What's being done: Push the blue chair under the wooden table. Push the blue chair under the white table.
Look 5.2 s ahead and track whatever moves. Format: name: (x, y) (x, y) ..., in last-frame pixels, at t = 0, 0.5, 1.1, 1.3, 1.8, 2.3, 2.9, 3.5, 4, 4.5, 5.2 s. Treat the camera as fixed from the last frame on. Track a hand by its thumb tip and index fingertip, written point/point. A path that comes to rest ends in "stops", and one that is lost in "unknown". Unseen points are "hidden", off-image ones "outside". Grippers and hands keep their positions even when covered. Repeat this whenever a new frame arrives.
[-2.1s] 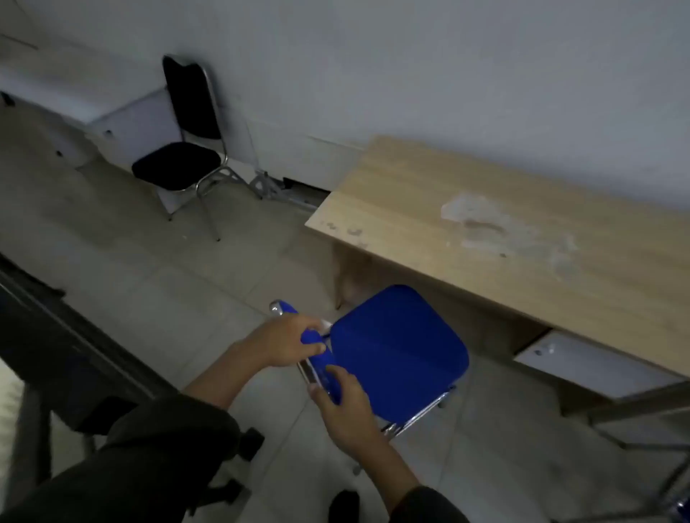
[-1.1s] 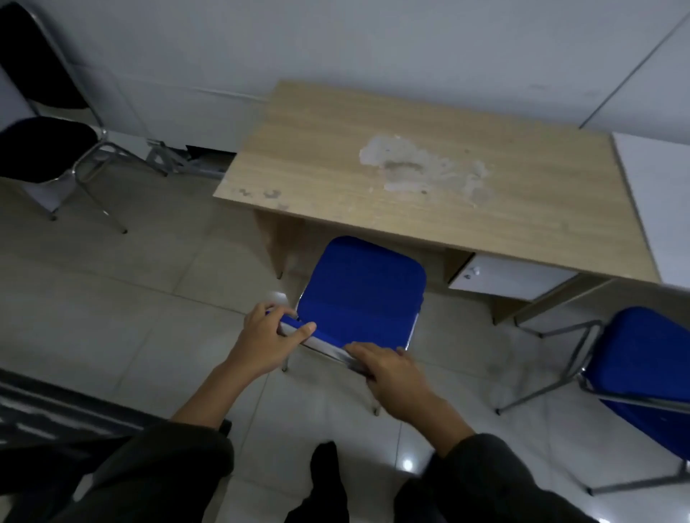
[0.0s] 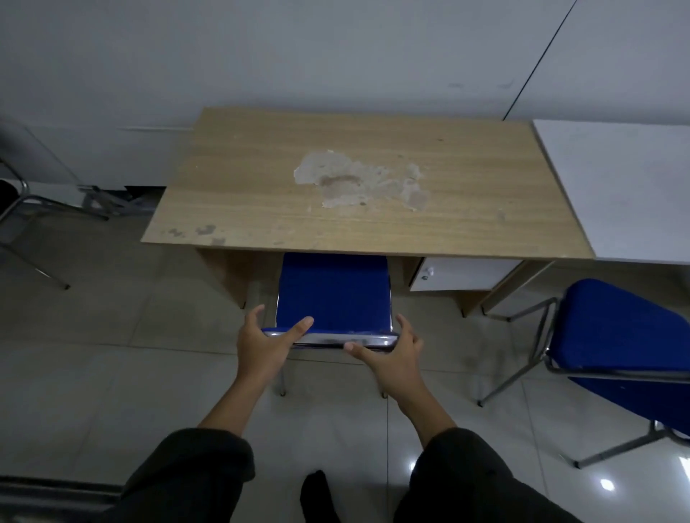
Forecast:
blue chair with chrome frame: (334, 307) (332, 293) (328, 281) (323, 279) (324, 278) (318, 278) (324, 278) (370, 277) stops
left hand: (310, 317)/(264, 303) (303, 285)/(266, 272) (303, 243)/(271, 235) (300, 238)/(272, 235) (304, 239)/(289, 248) (285, 246)/(276, 251) (302, 237)/(293, 248) (568, 267)/(561, 269) outside outside outside
right hand: (347, 347)/(396, 313) (339, 308)/(383, 282) (336, 262)/(378, 246) (334, 257)/(376, 240) (343, 254)/(381, 237) (334, 257)/(365, 244) (347, 251)/(370, 242) (609, 267)/(614, 254) outside outside outside

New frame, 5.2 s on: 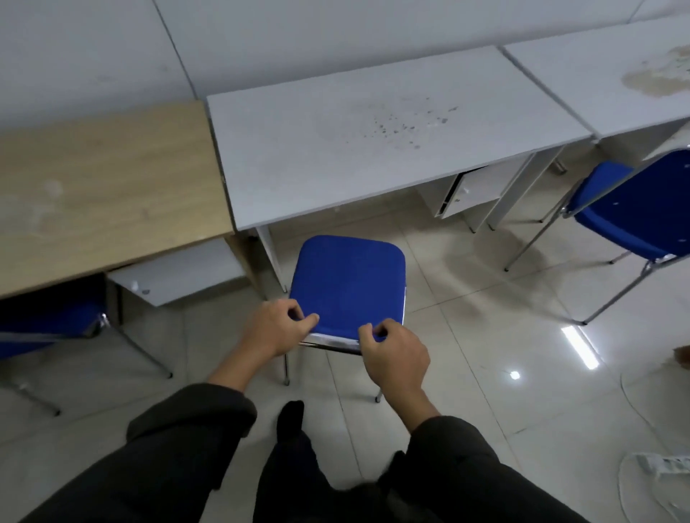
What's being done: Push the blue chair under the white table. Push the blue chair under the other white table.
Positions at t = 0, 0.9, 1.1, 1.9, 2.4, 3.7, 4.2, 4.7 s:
blue chair with chrome frame: (347, 297) (361, 288) (368, 281) (374, 266) (370, 251) (368, 235) (411, 208) (411, 208)
left hand: (318, 315)/(304, 327) (364, 297)/(356, 311) (389, 286)/(382, 302) (401, 252)/(384, 261) (381, 209)/(365, 217) (366, 173)/(362, 190) (462, 146)/(450, 160) (662, 124)/(648, 133)
right hand: (368, 325)/(376, 344) (422, 301)/(432, 312) (445, 285)/(456, 294) (467, 239)/(474, 234) (444, 198)/(451, 194) (419, 157)/(424, 165) (500, 137)/(498, 142) outside

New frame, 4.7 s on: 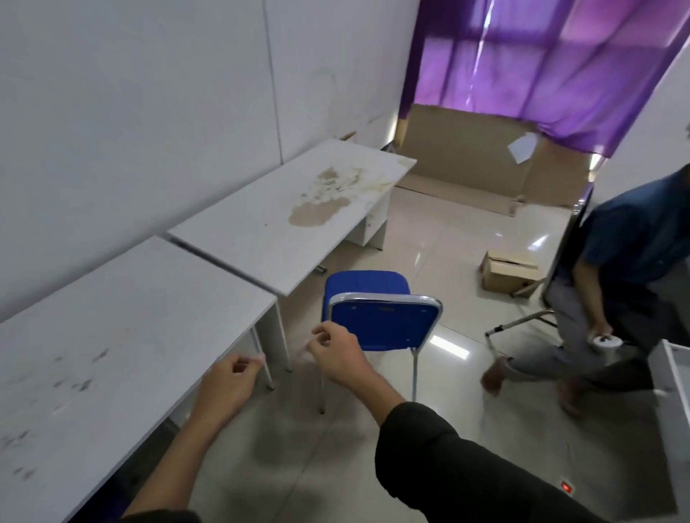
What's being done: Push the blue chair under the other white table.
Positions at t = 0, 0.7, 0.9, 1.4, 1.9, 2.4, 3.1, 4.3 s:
blue chair with chrome frame: (374, 313) (370, 308) (370, 311) (370, 307) (361, 295) (353, 286) (355, 279) (340, 276)
left hand: (261, 355)/(258, 366) (365, 281)/(358, 291) (359, 291)/(355, 302) (369, 286)/(367, 293) (378, 271)/(380, 278) (381, 253)/(385, 257) (387, 235)/(395, 237) (352, 230)/(360, 238)
right hand: (308, 339)/(312, 332) (402, 288)/(412, 295) (409, 288)/(419, 289) (419, 279)/(423, 272) (418, 257)/(420, 249) (411, 234)/(409, 226) (407, 214)/(404, 209) (379, 195)/(383, 196)

